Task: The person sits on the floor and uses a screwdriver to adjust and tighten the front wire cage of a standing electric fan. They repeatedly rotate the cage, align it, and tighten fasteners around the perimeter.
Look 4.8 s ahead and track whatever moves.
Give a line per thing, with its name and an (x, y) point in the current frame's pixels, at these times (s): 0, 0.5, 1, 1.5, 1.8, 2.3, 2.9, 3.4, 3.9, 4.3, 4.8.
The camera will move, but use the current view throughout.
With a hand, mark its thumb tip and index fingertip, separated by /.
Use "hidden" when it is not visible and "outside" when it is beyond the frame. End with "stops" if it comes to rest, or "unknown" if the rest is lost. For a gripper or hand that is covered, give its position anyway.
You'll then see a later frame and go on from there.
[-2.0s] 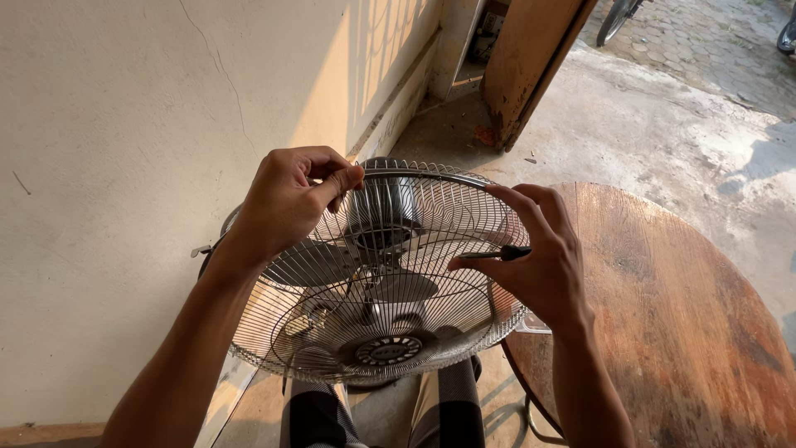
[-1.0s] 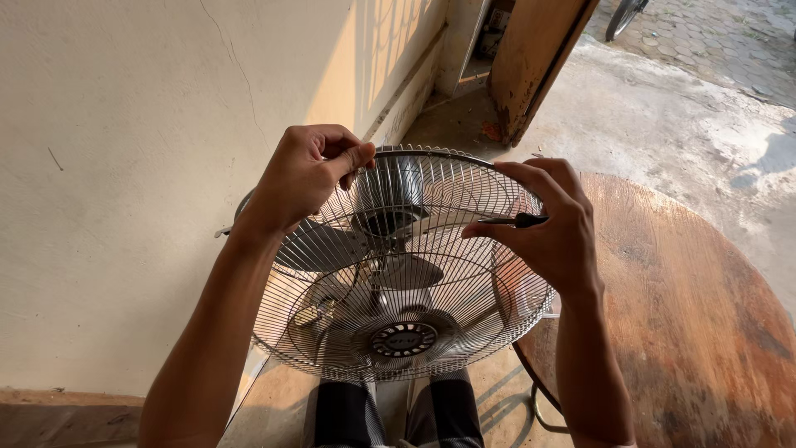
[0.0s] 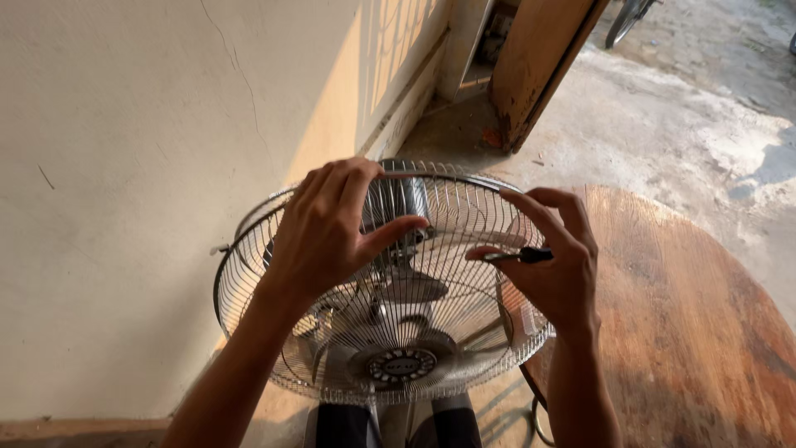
front wire fan cage: (392, 289) (391, 287) (394, 278) (396, 271) (397, 269) (399, 265) (391, 258) (381, 257) (386, 261) (398, 269) (403, 268)
standing fan with black motor: (392, 230) (392, 230) (392, 230) (398, 219) (400, 218) (401, 218) (394, 214) (390, 215) (391, 218) (400, 226) (403, 223)
black-handled screwdriver: (521, 255) (525, 252) (527, 240) (536, 226) (533, 222) (525, 211) (524, 230) (518, 224) (520, 230) (525, 234) (535, 235)
left hand: (420, 229)/(380, 174) (420, 225)/(379, 172) (422, 204)/(378, 161) (444, 196)/(399, 154) (444, 194)/(400, 154) (436, 186)/(392, 151) (436, 207)/(398, 147) (430, 211)/(383, 148) (434, 211)/(388, 154) (440, 219)/(392, 161) (452, 226)/(401, 164)
right hand: (469, 260)/(505, 195) (471, 257)/(510, 191) (471, 244)/(505, 180) (480, 226)/(516, 173) (480, 222)/(515, 169) (473, 213)/(506, 162) (471, 226)/(508, 173) (466, 224)/(500, 173) (470, 219)/(505, 176) (475, 226)/(506, 182) (485, 226)/(513, 182)

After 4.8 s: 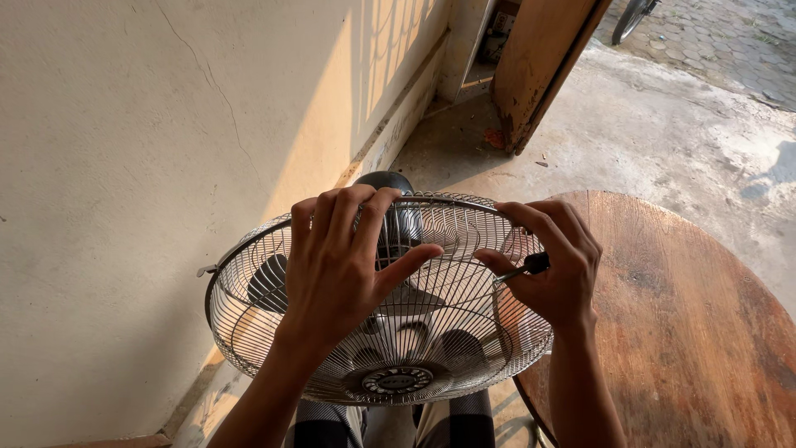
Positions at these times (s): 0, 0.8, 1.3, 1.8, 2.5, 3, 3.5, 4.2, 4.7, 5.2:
front wire fan cage: (386, 304) (385, 303) (391, 297) (392, 290) (386, 274) (382, 276) (380, 279) stops
left hand: (435, 260)/(382, 194) (437, 259)/(384, 194) (436, 257)/(387, 191) (438, 250)/(387, 189) (430, 253)/(389, 197) (399, 285)/(349, 248) (388, 313)/(347, 293) (292, 300)/(215, 263) (288, 300)/(213, 269) (287, 305)/(218, 279)
right hand: (474, 256)/(502, 208) (479, 252)/(505, 205) (482, 256)/(503, 208) (479, 252)/(501, 204) (478, 259)/(504, 215) (476, 257)/(500, 216) (474, 259)/(497, 218) (480, 257)/(503, 219) (481, 257)/(504, 219) (485, 265)/(506, 227)

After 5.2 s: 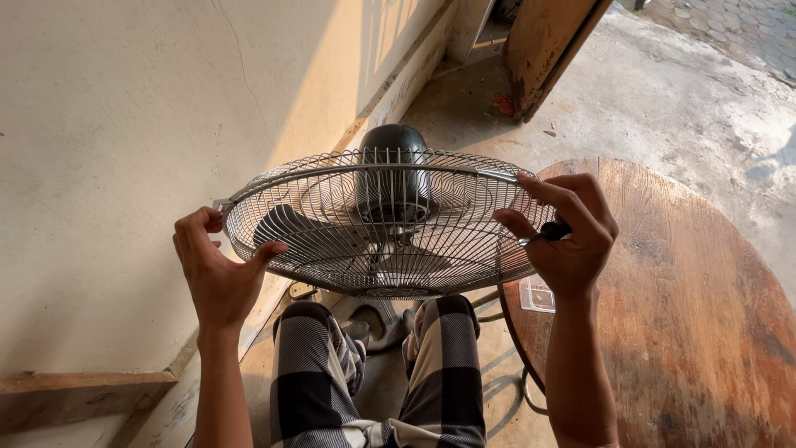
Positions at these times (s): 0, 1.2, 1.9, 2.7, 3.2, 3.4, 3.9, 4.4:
black-handled screwdriver: (546, 233) (552, 242) (538, 260) (514, 266) (531, 274) (537, 284) stops
left hand: (290, 249)/(220, 218) (288, 252)/(223, 223) (284, 253)/(218, 223) (284, 238)/(210, 214) (275, 224)/(232, 205) (277, 224)/(234, 204) (278, 224)/(229, 196) (272, 221)/(224, 191)
right hand: (498, 221)/(524, 183) (510, 229)/(543, 198) (516, 234)/(540, 206) (482, 236)/(524, 198) (505, 243)/(561, 219) (515, 256)/(573, 242) (522, 262)/(564, 244) (522, 263)/(568, 247)

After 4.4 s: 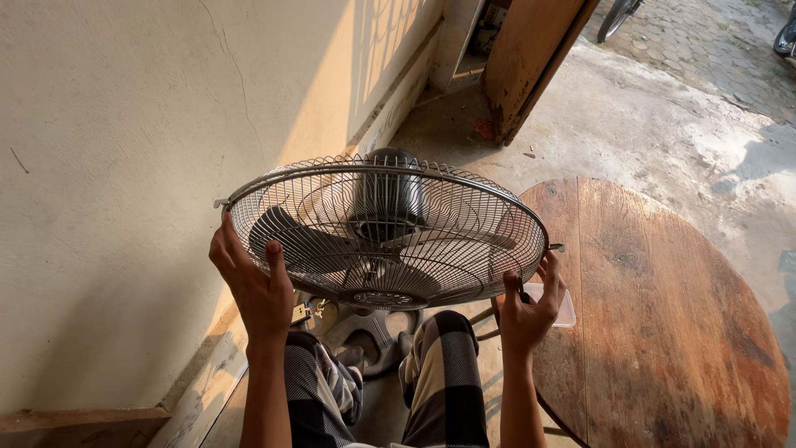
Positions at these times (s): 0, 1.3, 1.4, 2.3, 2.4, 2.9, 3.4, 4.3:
front wire fan cage: (388, 243) (398, 245) (404, 245) (429, 232) (429, 230) (443, 225) (456, 222) (454, 213)
standing fan with black motor: (388, 221) (390, 225) (393, 224) (396, 209) (396, 208) (402, 208) (405, 206) (403, 197)
black-handled screwdriver: (524, 294) (460, 347) (435, 354) (433, 312) (437, 307) (449, 308) (417, 334) (428, 316)
left hand: (270, 241)/(224, 216) (258, 235)/(232, 213) (258, 234)/(233, 215) (305, 261)/(296, 246) (311, 268)/(302, 252) (334, 288)/(323, 271) (363, 304)/(352, 284) (367, 303)/(361, 284)
right hand: (506, 271)/(548, 254) (444, 310)/(480, 281) (421, 317)/(446, 286) (412, 286)/(450, 250) (414, 281)/(455, 246) (429, 281)/(459, 250) (385, 313)/(435, 271) (391, 306)/(440, 260)

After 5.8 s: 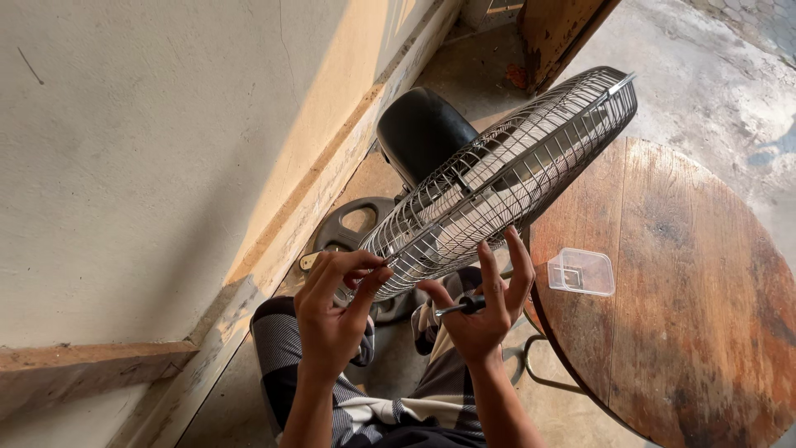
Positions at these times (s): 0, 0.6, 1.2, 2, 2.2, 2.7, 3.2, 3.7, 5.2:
front wire fan cage: (512, 199) (512, 207) (495, 204) (525, 203) (527, 201) (520, 217) (518, 212) (530, 207) (523, 199)
standing fan with black motor: (460, 168) (460, 176) (452, 173) (465, 174) (465, 175) (464, 190) (462, 182) (467, 183) (462, 175)
black-handled screwdriver: (463, 307) (495, 306) (502, 298) (467, 334) (463, 333) (456, 344) (454, 348) (465, 343) (466, 337)
left hand: (389, 276)/(379, 262) (396, 284)/(378, 258) (401, 281)/(356, 247) (416, 286)/(406, 279) (423, 289)/(414, 284) (427, 294)/(404, 264) (423, 300)/(403, 236) (432, 297)/(418, 238) (429, 306)/(409, 247)
right hand: (418, 290)/(479, 243) (469, 266)/(500, 243) (479, 259)/(509, 234) (448, 293)/(489, 262) (437, 297)/(492, 260) (429, 311)/(486, 273) (433, 317)/(476, 275) (450, 311)/(488, 277) (452, 305)/(487, 274)

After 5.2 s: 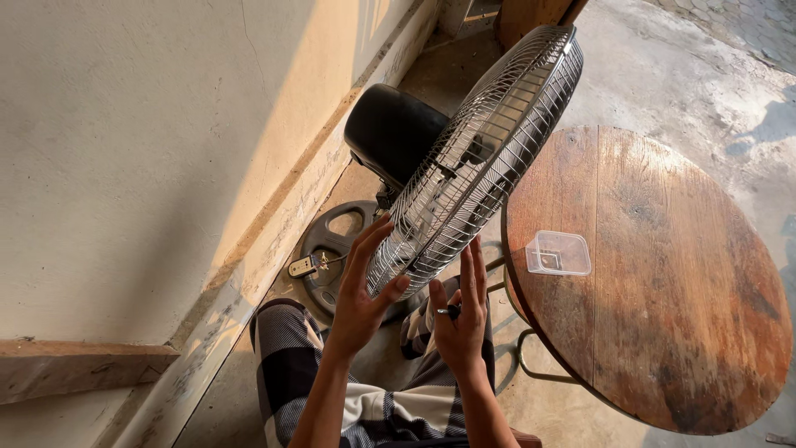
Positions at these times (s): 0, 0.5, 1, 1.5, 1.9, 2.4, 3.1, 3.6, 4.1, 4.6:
front wire fan cage: (495, 172) (508, 191) (500, 171) (487, 173) (492, 169) (492, 164) (492, 177) (497, 159) (502, 157) (486, 170)
standing fan with black motor: (435, 152) (444, 149) (433, 146) (419, 155) (422, 153) (420, 151) (419, 153) (421, 145) (427, 142) (413, 147)
black-handled screwdriver: (449, 311) (451, 331) (443, 327) (436, 322) (436, 320) (435, 321) (435, 329) (462, 312) (463, 302) (450, 311)
left hand: (409, 280)/(389, 226) (414, 296)/(390, 246) (407, 284)/(384, 239) (407, 276)/(380, 231) (406, 277)/(387, 234) (404, 273)/(384, 242) (387, 302)/(367, 240) (442, 268)/(418, 179) (443, 249)/(444, 188) (415, 263)/(422, 210)
right hand: (434, 283)/(465, 248) (440, 302)/(470, 273) (434, 293)/(464, 261) (426, 284)/(460, 253) (429, 282)/(458, 250) (430, 284)/(458, 250) (426, 293)/(455, 263) (453, 274)/(472, 250) (454, 265)/(481, 239) (437, 272)/(461, 244)

